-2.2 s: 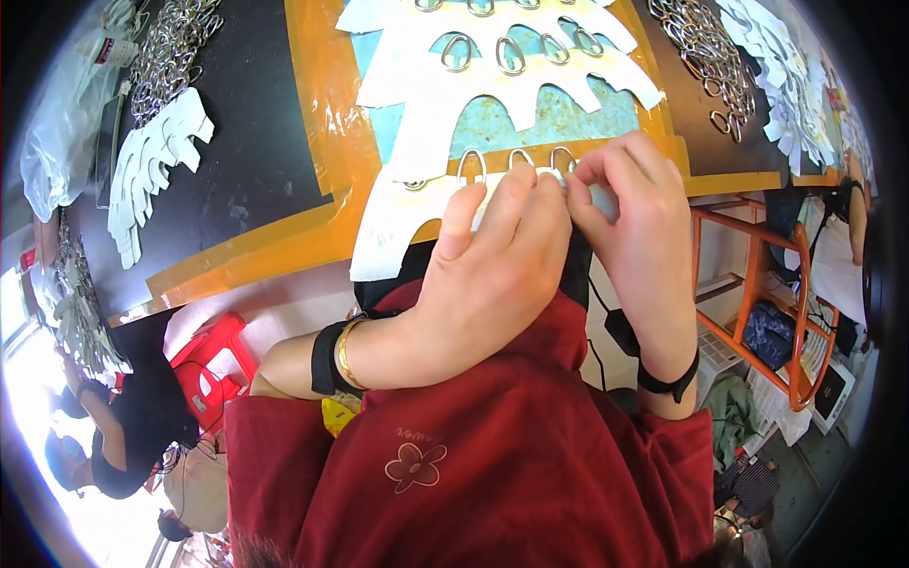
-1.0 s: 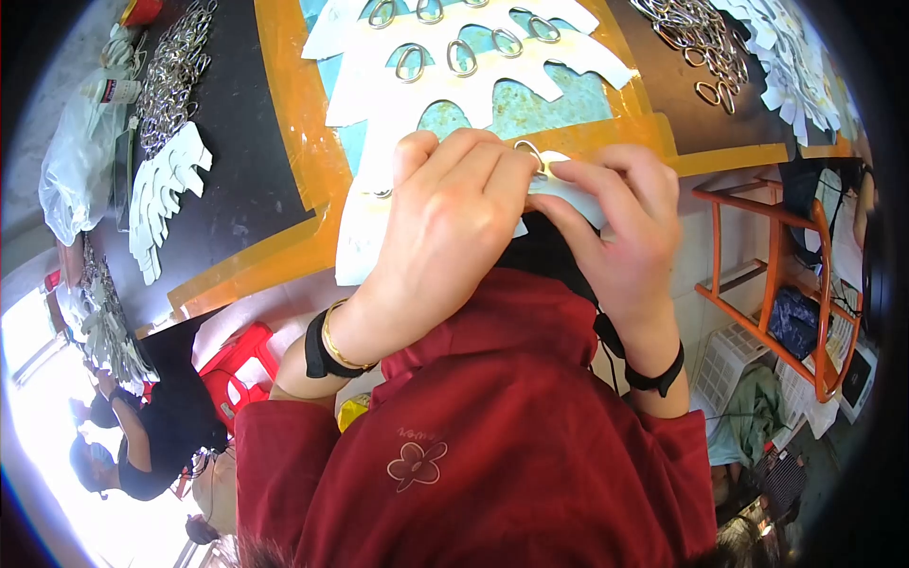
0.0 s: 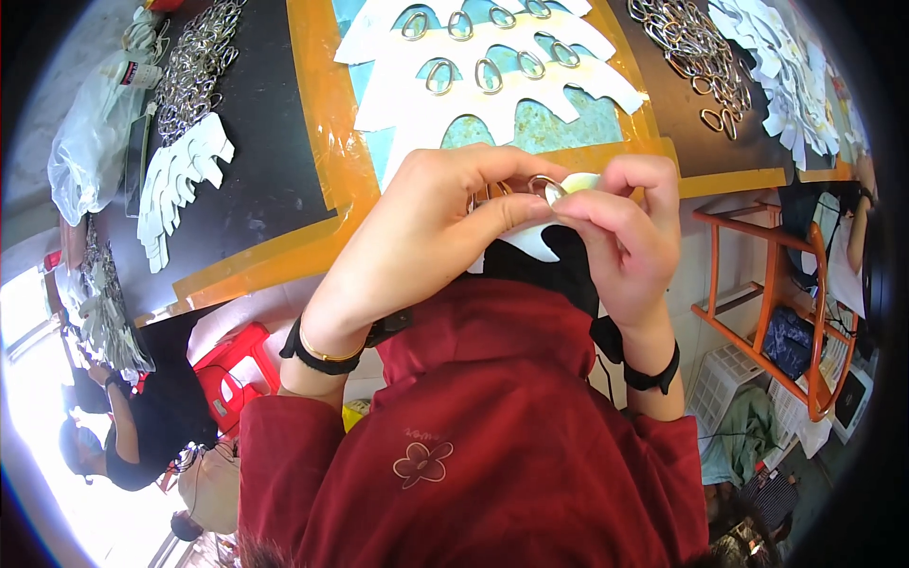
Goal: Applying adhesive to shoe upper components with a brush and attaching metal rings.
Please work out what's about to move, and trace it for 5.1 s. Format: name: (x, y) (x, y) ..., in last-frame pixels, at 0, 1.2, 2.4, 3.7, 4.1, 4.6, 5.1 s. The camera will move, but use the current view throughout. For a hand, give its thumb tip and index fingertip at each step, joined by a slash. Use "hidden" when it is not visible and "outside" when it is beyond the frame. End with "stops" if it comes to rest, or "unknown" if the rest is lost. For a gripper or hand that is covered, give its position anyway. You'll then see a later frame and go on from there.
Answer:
white shoe upper piece with metal rings: (518, 224) (519, 213) (525, 206) (512, 205) (511, 202) (516, 204) (509, 216)
left hand: (528, 209)/(549, 176) (551, 177)/(539, 169) (545, 164)/(543, 159) (557, 179)/(549, 165) (557, 221)/(566, 204) (576, 222)/(587, 203) (466, 268)/(448, 217)
right hand: (549, 216)/(558, 204) (549, 192)/(578, 173) (562, 178)/(577, 167) (570, 172)/(585, 170) (602, 172)/(613, 169) (606, 168)/(605, 153) (609, 180)/(609, 170)

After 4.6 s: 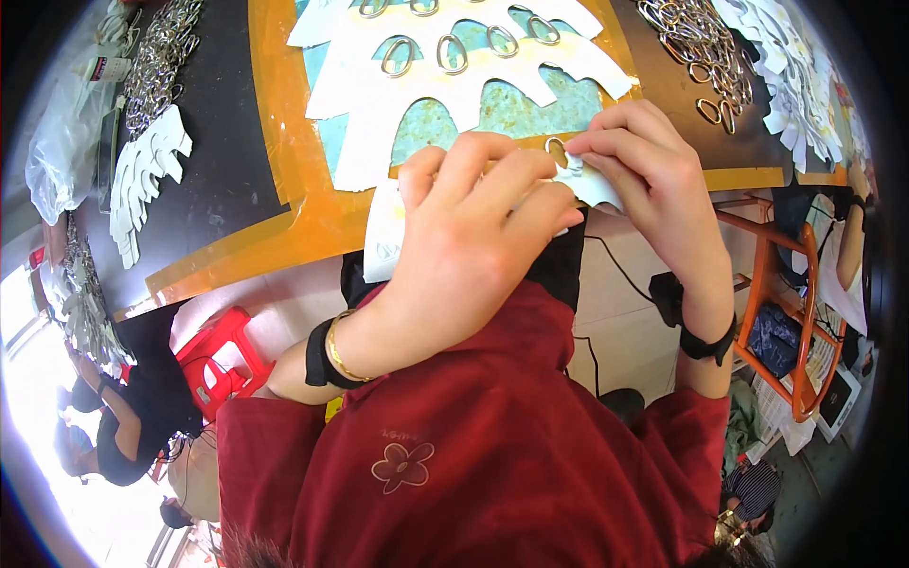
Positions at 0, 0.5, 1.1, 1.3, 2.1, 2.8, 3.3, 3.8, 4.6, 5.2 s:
white shoe upper piece with metal rings: (483, 195) (475, 208) (422, 209) (377, 172) (379, 167) (381, 165) (375, 160) (371, 151) (378, 162) (371, 154)
left hand: (550, 216)/(562, 196) (430, 262)/(407, 210) (339, 280)/(348, 281) (291, 199)/(289, 177) (478, 224)/(468, 202) (478, 216)/(473, 205) (460, 223)/(477, 206) (459, 229)/(476, 203) (444, 248)/(468, 214) (428, 234)/(451, 207)
right hand: (586, 157)/(585, 140) (590, 170)/(589, 160) (554, 176)/(553, 167) (501, 189)/(505, 184) (536, 215)/(515, 188) (545, 210)/(520, 182) (543, 219)/(522, 192) (531, 225)/(518, 197) (535, 244)/(507, 209) (539, 247)/(504, 211)

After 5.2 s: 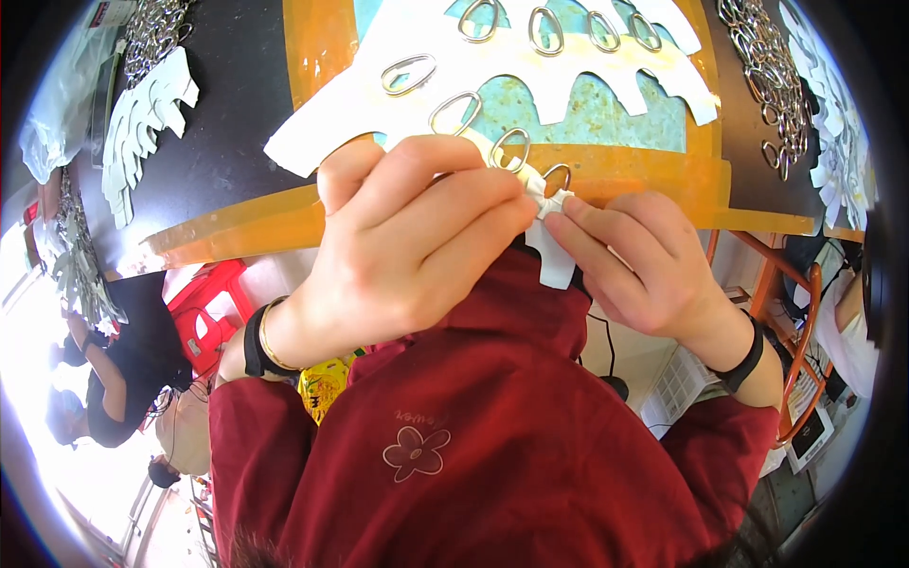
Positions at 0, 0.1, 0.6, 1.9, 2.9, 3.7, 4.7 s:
left hand: (481, 228)/(515, 206) (496, 221)/(525, 203) (506, 224)/(529, 203) (520, 199)/(533, 200) (497, 236)/(533, 210) (486, 251)/(508, 233) (480, 247)/(518, 223)
right hand: (589, 255)/(565, 216) (579, 252)/(560, 213) (569, 221)/(570, 201) (570, 212)/(573, 186) (574, 269)/(570, 226) (575, 262)/(560, 218) (586, 261)/(565, 224)

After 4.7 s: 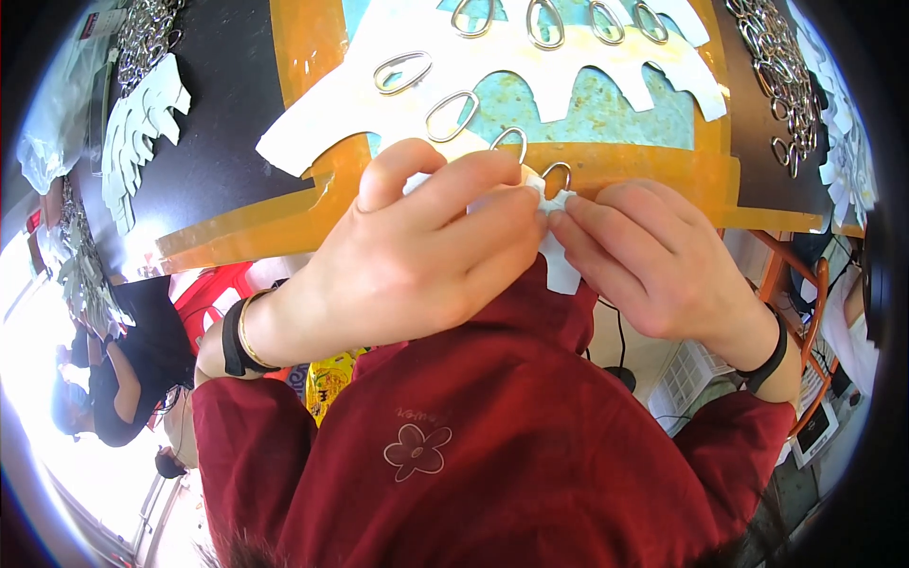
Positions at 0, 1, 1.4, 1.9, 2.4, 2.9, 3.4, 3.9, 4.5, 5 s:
white shoe upper piece with metal rings: (423, 133) (423, 136) (431, 139) (429, 144) (435, 145) (436, 135) (476, 141) (481, 182) (485, 191) (490, 199)
left hand: (481, 248)/(519, 224) (487, 244)/(541, 221) (499, 251)/(539, 219) (491, 250)/(537, 220) (449, 242)/(483, 240) (515, 242)/(549, 219) (518, 223)/(540, 217) (554, 252)/(560, 247) (558, 251)/(548, 252) (562, 254)/(532, 280)
right hand: (590, 261)/(569, 224) (595, 220)/(586, 204) (596, 239)/(589, 213) (623, 238)/(611, 206) (588, 258)/(628, 197) (573, 247)/(614, 185) (641, 237)/(670, 175) (589, 333)/(621, 263) (580, 246)/(592, 244) (579, 263)/(597, 260)

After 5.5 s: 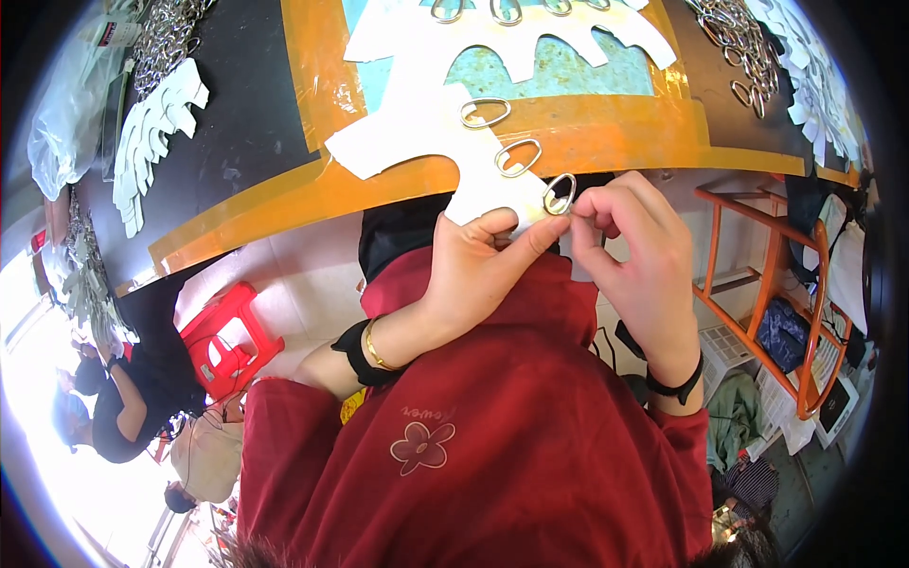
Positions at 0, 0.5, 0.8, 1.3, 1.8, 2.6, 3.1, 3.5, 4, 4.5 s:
white shoe upper piece with metal rings: (486, 176) (483, 177) (489, 177) (482, 178) (479, 176) (491, 173) (514, 176) (527, 181) (532, 184) (535, 192)
left hand: (554, 227)/(541, 238) (548, 235)/(547, 224) (571, 249)/(560, 224) (564, 239)/(560, 226) (563, 229)/(560, 213) (519, 226)/(534, 231) (558, 226)/(565, 196) (575, 231)/(572, 186) (585, 222)/(587, 200) (589, 255)/(593, 188)
right hand: (577, 220)/(591, 212) (578, 223)/(593, 215) (575, 222)/(594, 207) (593, 225)/(601, 168) (576, 245)/(598, 166) (591, 239)/(619, 161) (672, 194)/(651, 135) (616, 208)/(638, 125) (655, 227)/(683, 159) (658, 248)/(672, 189)

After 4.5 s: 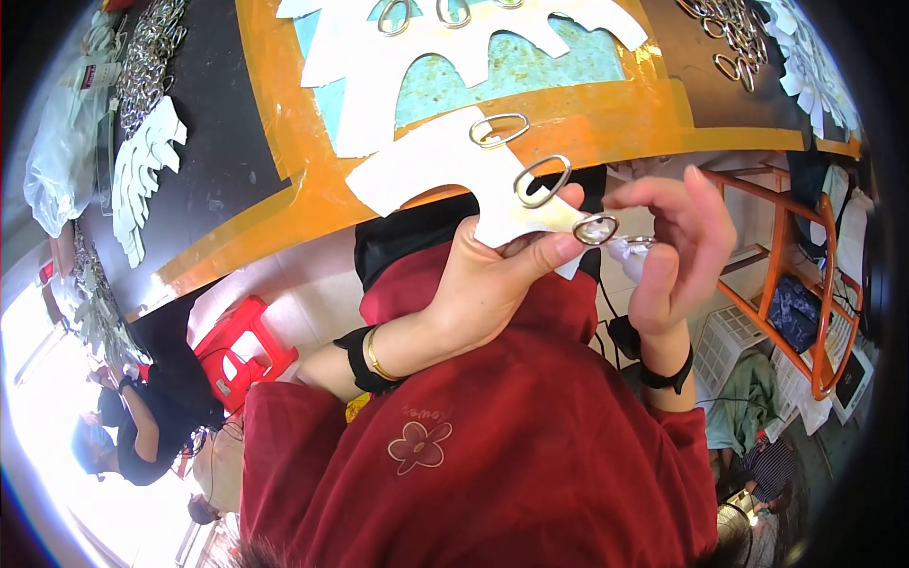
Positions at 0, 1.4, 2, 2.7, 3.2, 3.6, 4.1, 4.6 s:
white shoe upper piece with metal rings: (504, 196) (450, 154) (439, 147) (442, 153) (447, 152) (449, 152) (450, 144) (443, 155)
left hand: (567, 255)/(566, 185) (505, 259)/(492, 218) (493, 135)/(472, 84) (510, 137)/(477, 87) (508, 148)/(478, 97) (508, 148)/(499, 80) (491, 126)/(488, 99) (520, 157)/(501, 105)
right hand: (637, 243)/(650, 178) (511, 116)/(519, 104) (526, 132)/(518, 109) (515, 130)/(514, 109) (544, 158)/(519, 129) (544, 151)/(526, 124) (544, 159)/(526, 138) (537, 143)/(527, 124)

